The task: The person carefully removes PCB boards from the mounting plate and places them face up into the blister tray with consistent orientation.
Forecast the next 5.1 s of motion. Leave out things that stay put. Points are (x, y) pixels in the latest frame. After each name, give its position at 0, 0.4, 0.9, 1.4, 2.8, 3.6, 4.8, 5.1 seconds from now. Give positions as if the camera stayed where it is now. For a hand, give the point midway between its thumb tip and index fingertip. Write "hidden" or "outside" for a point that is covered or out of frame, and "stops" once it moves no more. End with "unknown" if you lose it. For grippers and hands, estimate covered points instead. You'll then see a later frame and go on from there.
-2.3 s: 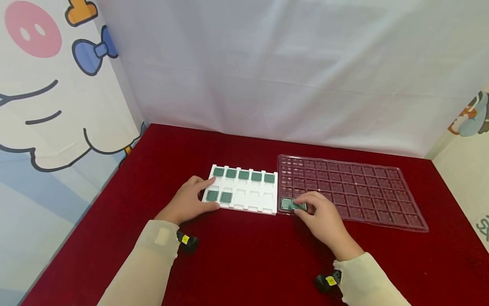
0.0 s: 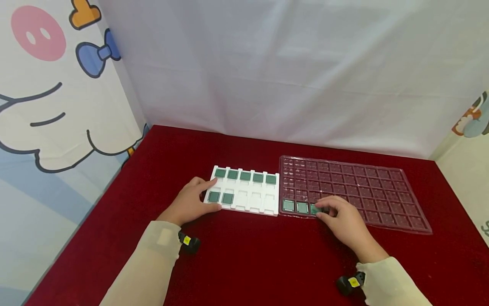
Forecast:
right hand: (309, 206) (306, 205) (297, 202) (284, 202) (259, 202) (245, 201) (230, 199) (227, 198)

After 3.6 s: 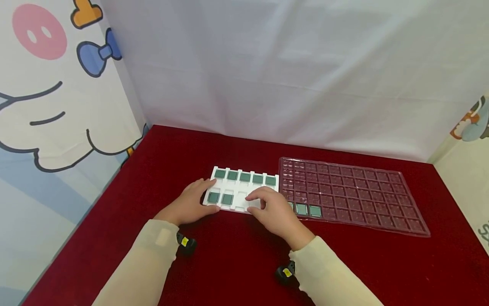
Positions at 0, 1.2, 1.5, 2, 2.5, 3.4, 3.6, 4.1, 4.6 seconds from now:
right hand: (244, 202) (229, 199) (227, 198) stops

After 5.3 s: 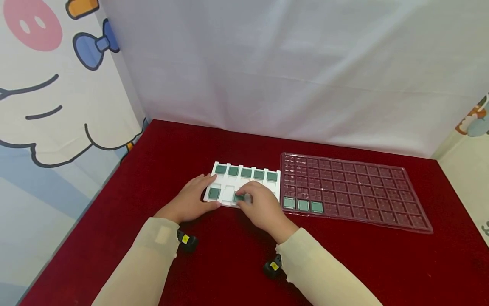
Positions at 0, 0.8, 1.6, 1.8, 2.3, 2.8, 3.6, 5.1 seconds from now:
green square PCB board: (240, 198) (261, 198) (273, 202) (276, 202) (283, 204) (289, 204) (302, 203) (330, 199)
right hand: (234, 196) (254, 196) (265, 200) (267, 201) (273, 202) (280, 202) (293, 200) (320, 198)

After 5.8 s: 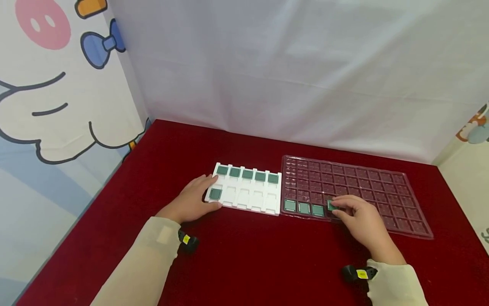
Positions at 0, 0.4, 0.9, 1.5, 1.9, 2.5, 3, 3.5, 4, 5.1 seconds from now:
right hand: (324, 204) (323, 207) (324, 208) (323, 208) (321, 207) (304, 198) (289, 195) (274, 195) (265, 195) (247, 194)

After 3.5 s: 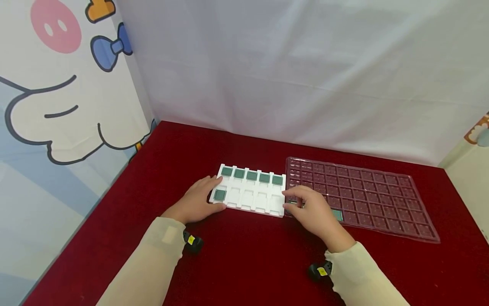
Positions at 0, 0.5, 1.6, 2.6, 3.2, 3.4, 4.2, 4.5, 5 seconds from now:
right hand: (279, 197) (269, 196) (251, 196) (234, 196) (222, 196) (220, 195) (219, 192) stops

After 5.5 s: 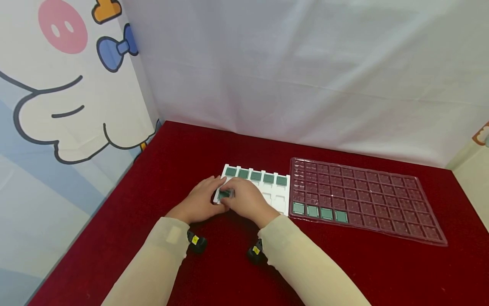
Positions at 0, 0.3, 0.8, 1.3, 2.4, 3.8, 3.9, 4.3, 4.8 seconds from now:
green square PCB board: (225, 195) (225, 195) (224, 194) (225, 195) (234, 200) (248, 207) (248, 207) (254, 206) (261, 206)
right hand: (219, 192) (219, 193) (220, 192) (220, 192) (226, 198) (239, 204) (240, 204) (246, 205) (253, 204)

